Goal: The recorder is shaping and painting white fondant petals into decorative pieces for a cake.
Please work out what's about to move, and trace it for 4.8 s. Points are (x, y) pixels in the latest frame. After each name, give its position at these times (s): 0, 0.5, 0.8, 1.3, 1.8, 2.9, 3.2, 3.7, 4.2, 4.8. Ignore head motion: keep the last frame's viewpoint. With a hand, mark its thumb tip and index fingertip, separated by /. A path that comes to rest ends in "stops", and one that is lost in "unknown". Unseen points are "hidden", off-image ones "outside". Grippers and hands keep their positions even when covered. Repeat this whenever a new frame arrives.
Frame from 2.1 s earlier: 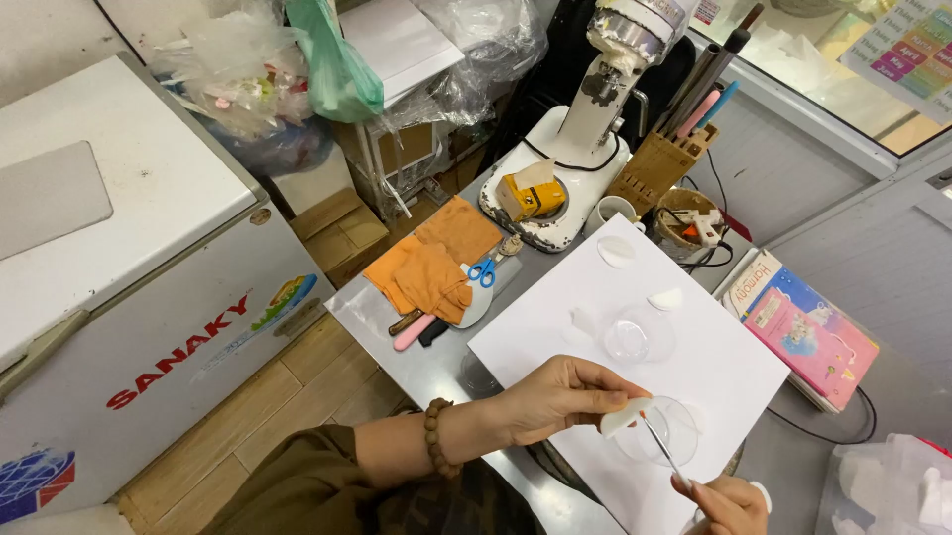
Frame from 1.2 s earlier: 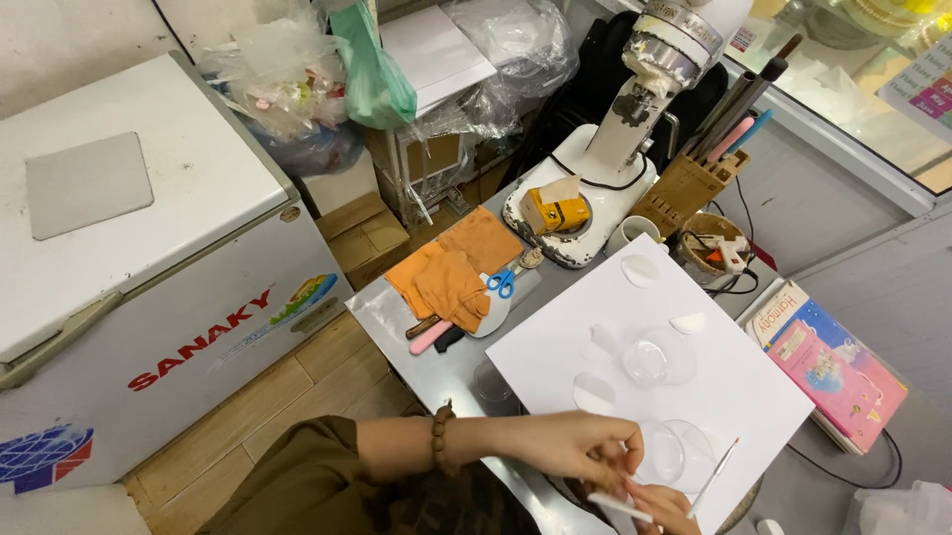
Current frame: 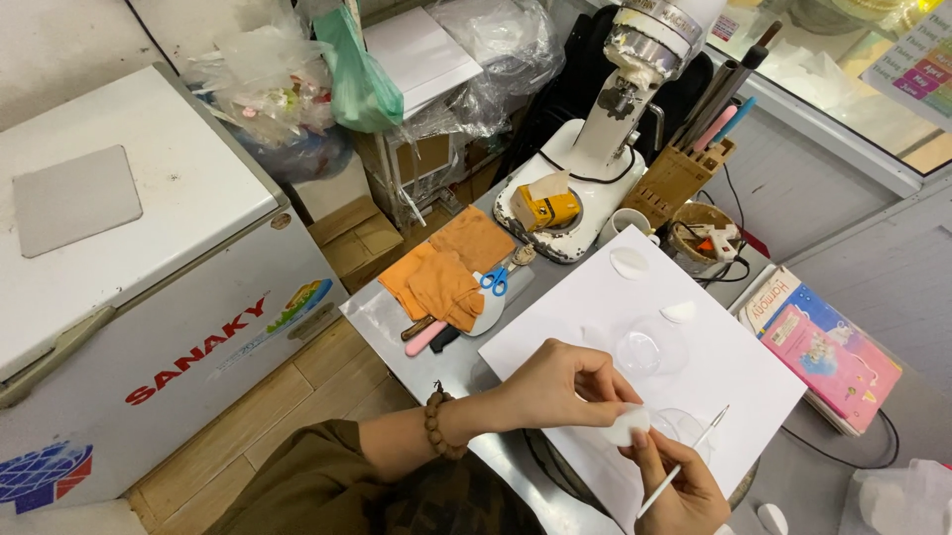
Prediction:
thin white paintbrush: (677, 468) (684, 467) (687, 469) (689, 479) (687, 481) (710, 489) (714, 491) (681, 510) (698, 493) (717, 474)
layered white fondant petal piece: (629, 427) (636, 428) (637, 427) (615, 444) (627, 469) (631, 415) (644, 443) (641, 442) (641, 467) (699, 501)
left hand: (616, 412)/(601, 409) (621, 426)/(610, 422) (625, 440)/(612, 435) (621, 438)/(632, 420) (625, 471)/(636, 465) (619, 400)/(638, 399) (630, 427)/(651, 428) (629, 425)/(651, 423) (628, 450)/(650, 453) (596, 338)/(596, 327)
right hand: (640, 437)/(645, 434) (641, 438)/(645, 437) (641, 442)/(651, 436) (625, 456)/(646, 454) (628, 472)/(648, 465) unknown

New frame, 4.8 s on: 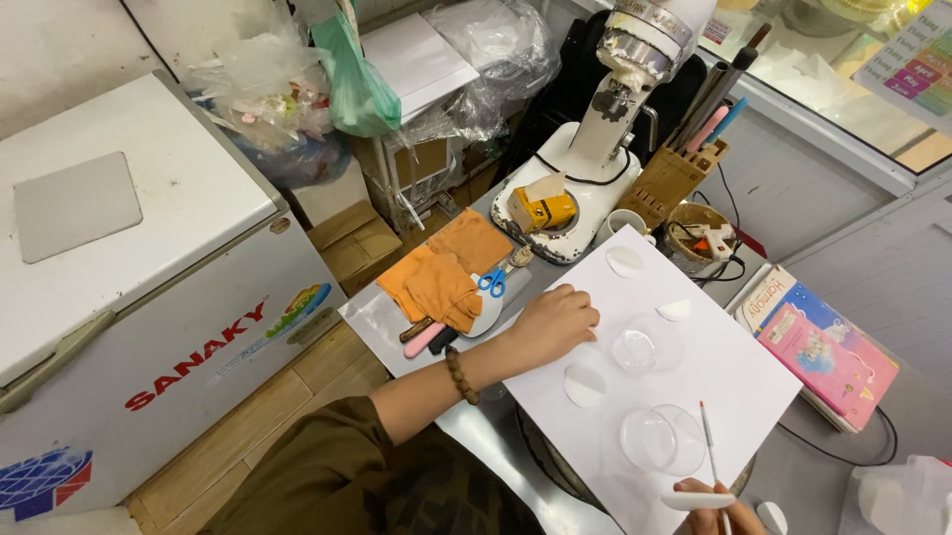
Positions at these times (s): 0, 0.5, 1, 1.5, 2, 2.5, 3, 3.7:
thin white paintbrush: (714, 473) (680, 463) (690, 468) (689, 468) (679, 466) (673, 465) (684, 466) (705, 475)
layered white fondant petal piece: (696, 499) (649, 433) (649, 435) (656, 433) (633, 432) (630, 455) (628, 450) (647, 450)
thin white fondant petal: (591, 336) (640, 418) hidden hidden hidden hidden hidden hidden
left hand: (591, 337)/(590, 327) (634, 418)/(617, 416) (635, 427)/(624, 425) (639, 440)/(652, 419) (635, 421)/(642, 406) (629, 449)/(648, 431) (629, 435)/(639, 430) (634, 460)/(665, 429)
right hand: (706, 501)/(718, 495) (647, 454)/(671, 463) (650, 449)/(687, 470) (650, 448)/(686, 471) (641, 449)/(674, 471) (627, 460)/(667, 471) (644, 458)/(682, 470) (653, 462)/(695, 485)

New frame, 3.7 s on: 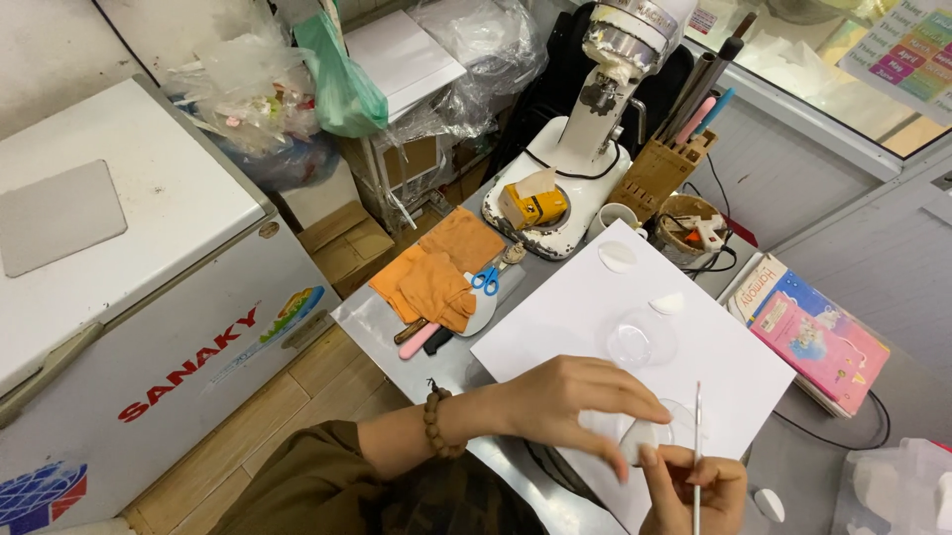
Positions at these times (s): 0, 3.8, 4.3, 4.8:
thin white paintbrush: (698, 464) hidden hidden (751, 473)
layered white fondant petal piece: (640, 443) hidden hidden (662, 468)
left hand: (626, 454)/(656, 422) (567, 350)/(567, 335) (614, 266)/(610, 247) (629, 358)/(632, 346)

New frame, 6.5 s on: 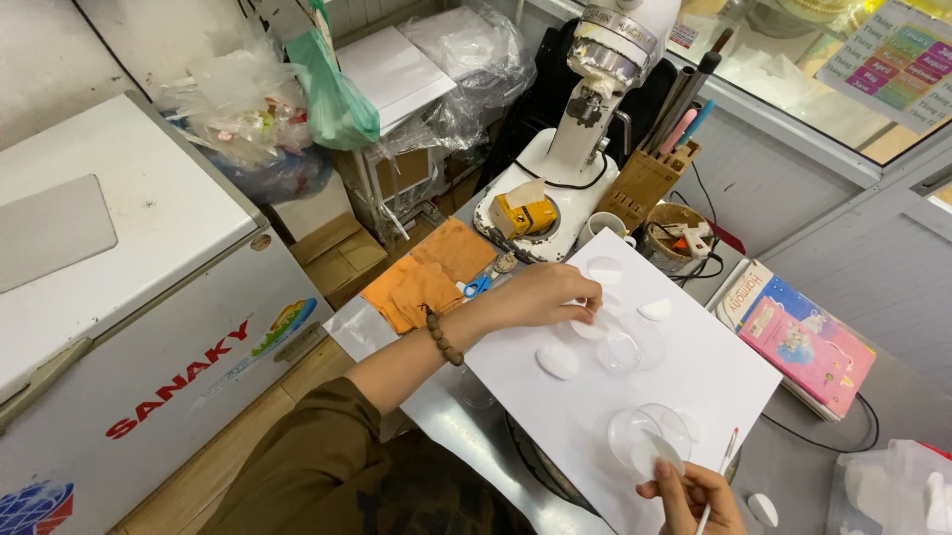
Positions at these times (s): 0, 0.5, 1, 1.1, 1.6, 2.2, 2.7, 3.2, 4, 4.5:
thin white paintbrush: (716, 484) (692, 485) (673, 473) (677, 476) (637, 437) (702, 489) (709, 480) (698, 441) (667, 490) (760, 466)
layered white fondant petal piece: (659, 456) (641, 445) (628, 460) (631, 461) (653, 497) (635, 500) (635, 469) (591, 400) (623, 455) (597, 417)
thin white fondant petal: (589, 325) (609, 386) (642, 449) (642, 450) hidden hidden hidden hidden hidden hidden
left hand: (590, 321)/(586, 307) (595, 383)/(597, 372) (622, 447)/(628, 430) (620, 442)/(629, 434) (621, 478)/(630, 475) (605, 513)/(626, 478) (603, 478)/(624, 448) (572, 383)/(593, 387) (600, 430)/(623, 440) (577, 404)/(600, 394)
right hand: (665, 465)/(675, 467) (646, 456)/(654, 457) (640, 465)/(639, 457) (643, 467)/(641, 460) (701, 488)/(669, 486) (652, 501)/(663, 495) (687, 520)/(681, 480) (669, 425)/(673, 436) (700, 519)/(687, 501) (753, 458)/(757, 432)

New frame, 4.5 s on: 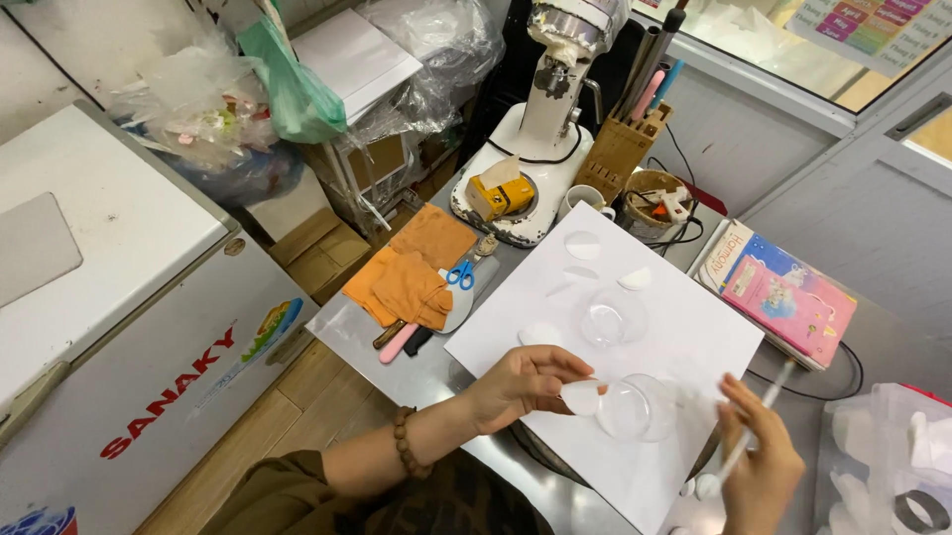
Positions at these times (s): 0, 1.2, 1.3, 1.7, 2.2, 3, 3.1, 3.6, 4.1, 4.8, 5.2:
thin white paintbrush: (748, 432) (715, 497) (712, 499) (693, 483) (674, 505) (677, 492) (684, 495) (659, 480) (730, 453) (683, 459) (682, 450)
layered white fondant petal piece: (583, 397) (629, 430) (629, 430) (629, 423) (630, 437) (614, 438) (618, 442) (614, 451) (612, 414) (605, 409) (604, 416)
thin white fondant petal: (678, 392) (645, 452) (645, 452) (633, 445) hidden hidden hidden hidden hidden hidden hidden
left hand: (562, 386)/(587, 374) (600, 432)/(620, 404) (599, 432)/(618, 404) (602, 437)/(617, 412) (600, 447)/(616, 424) (607, 428)/(611, 423) (608, 435)/(611, 428) (606, 447)/(607, 433) (599, 415)/(610, 396) (593, 395)/(603, 389) (591, 400)/(603, 395)
right hand: (740, 425)/(744, 399) (666, 466)/(661, 445) (665, 464)/(658, 443) (663, 458)/(643, 432) (648, 472)/(638, 454) (622, 459)/(627, 443) (620, 462)/(631, 446) (604, 468)/(620, 438) (735, 432)/(715, 409) (741, 508)/(703, 462) (738, 501)/(695, 452)

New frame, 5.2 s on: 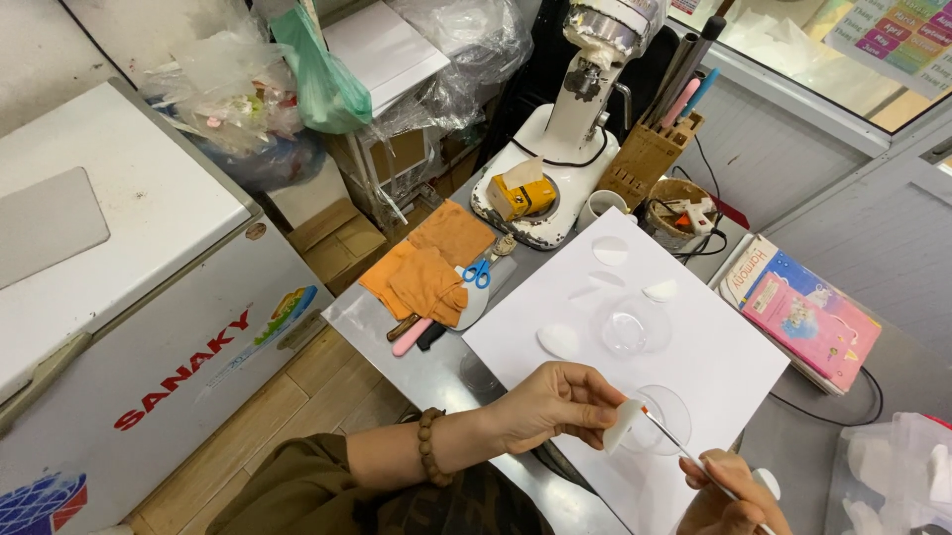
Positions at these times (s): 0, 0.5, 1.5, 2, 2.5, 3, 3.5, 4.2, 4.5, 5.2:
thin white paintbrush: (699, 464) (698, 466) (676, 445) (715, 453) (668, 450) (685, 466) (673, 462) (683, 464) (695, 479) (669, 447)
layered white fondant petal piece: (622, 425) (622, 425) (601, 500) (650, 471) (614, 409) (619, 418) (620, 418) (611, 422) (608, 446) (625, 441)
thin white fondant petal: (559, 340) (559, 340) (559, 340) (562, 350) (600, 392) (613, 399) hidden hidden hidden hidden
left hand: (609, 408)/(621, 403) (608, 411)/(621, 406) (597, 474)/(607, 464) (564, 350)/(561, 336) (596, 383)/(587, 384) (607, 395)/(600, 392) (610, 410)/(603, 409) (611, 419)/(616, 406) (608, 442)/(616, 427) (611, 471)/(632, 433)
right hand: (756, 520)/(713, 467) (753, 525)/(710, 469) (617, 487)/(623, 476) (661, 474)/(654, 473) (627, 420)/(633, 419) (630, 437)/(641, 436) (623, 433)/(633, 430) (626, 434)/(641, 430) (610, 457)/(637, 453) (635, 452)/(642, 453)

